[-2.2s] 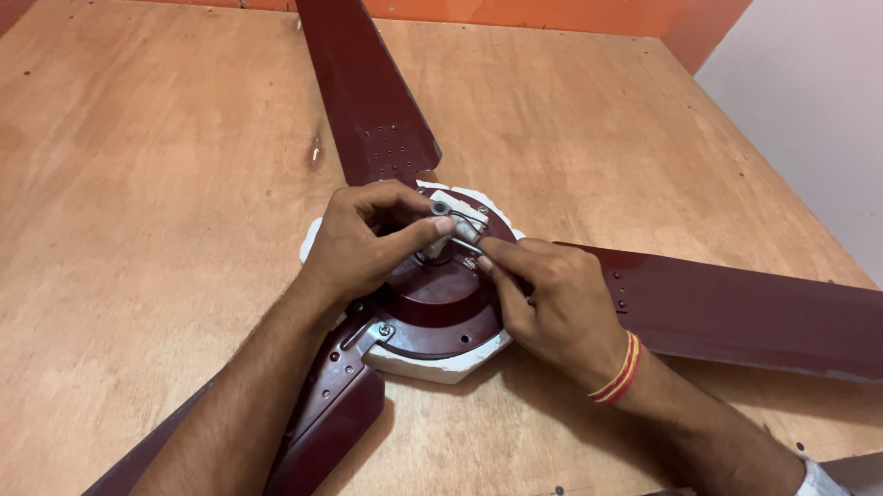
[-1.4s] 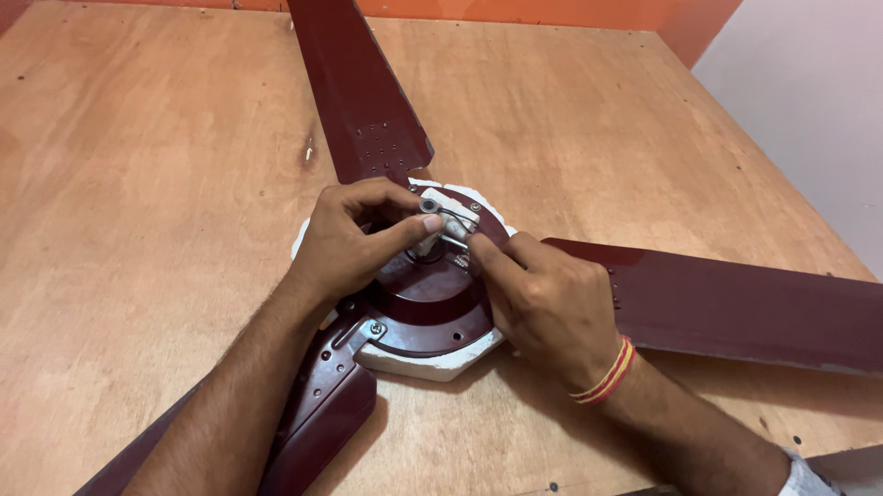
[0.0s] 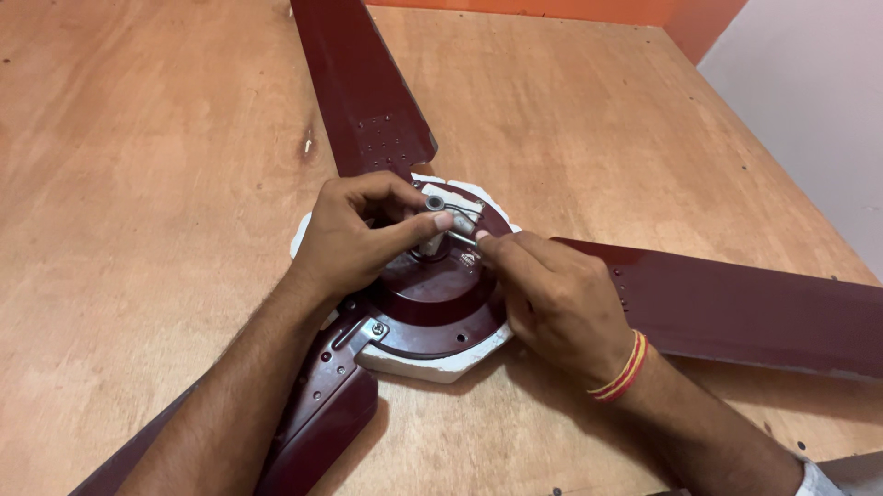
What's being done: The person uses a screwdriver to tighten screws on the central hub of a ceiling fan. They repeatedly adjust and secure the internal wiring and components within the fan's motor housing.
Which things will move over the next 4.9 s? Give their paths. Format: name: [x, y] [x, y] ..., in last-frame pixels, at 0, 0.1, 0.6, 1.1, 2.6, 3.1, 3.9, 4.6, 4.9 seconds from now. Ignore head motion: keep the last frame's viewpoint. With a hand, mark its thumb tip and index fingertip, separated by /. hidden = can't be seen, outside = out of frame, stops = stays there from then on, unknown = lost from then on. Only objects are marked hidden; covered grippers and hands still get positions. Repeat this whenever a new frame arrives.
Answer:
right hand: [503, 259]/[483, 238] [496, 261]/[481, 240] [488, 247]/[477, 253] [486, 262]/[479, 237] [503, 277]/[485, 238] [504, 282]/[483, 237] [500, 261]/[484, 234] [493, 263]/[468, 237] [490, 269]/[475, 238]

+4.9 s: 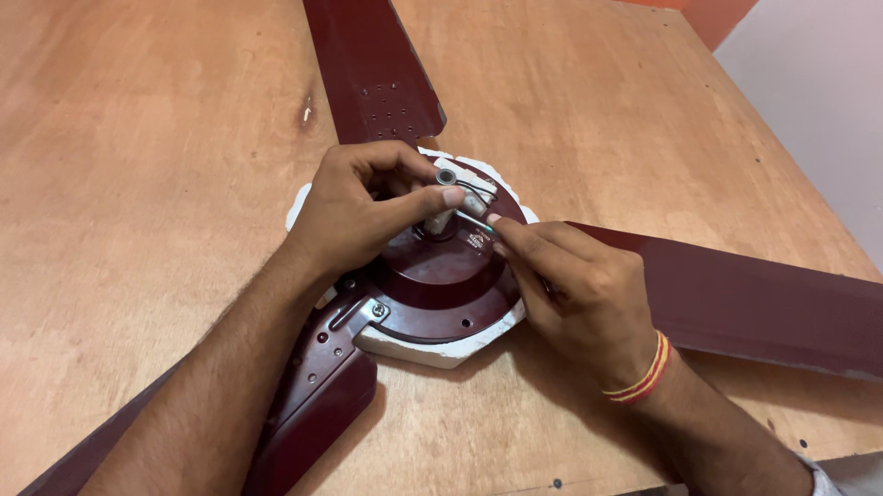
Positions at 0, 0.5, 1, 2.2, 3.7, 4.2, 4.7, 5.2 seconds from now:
left hand: [454, 198]/[443, 196] [455, 198]/[445, 196] [452, 200]/[442, 195] [453, 200]/[445, 192] [448, 194]/[441, 194] [450, 189]/[442, 184] [533, 441]/[524, 374] outside/[531, 446]
right hand: [505, 253]/[493, 219] [519, 250]/[497, 214] [509, 251]/[490, 218] [508, 245]/[491, 218] [495, 244]/[486, 219] [494, 225]/[473, 226] [509, 250]/[497, 222] [511, 257]/[496, 226]

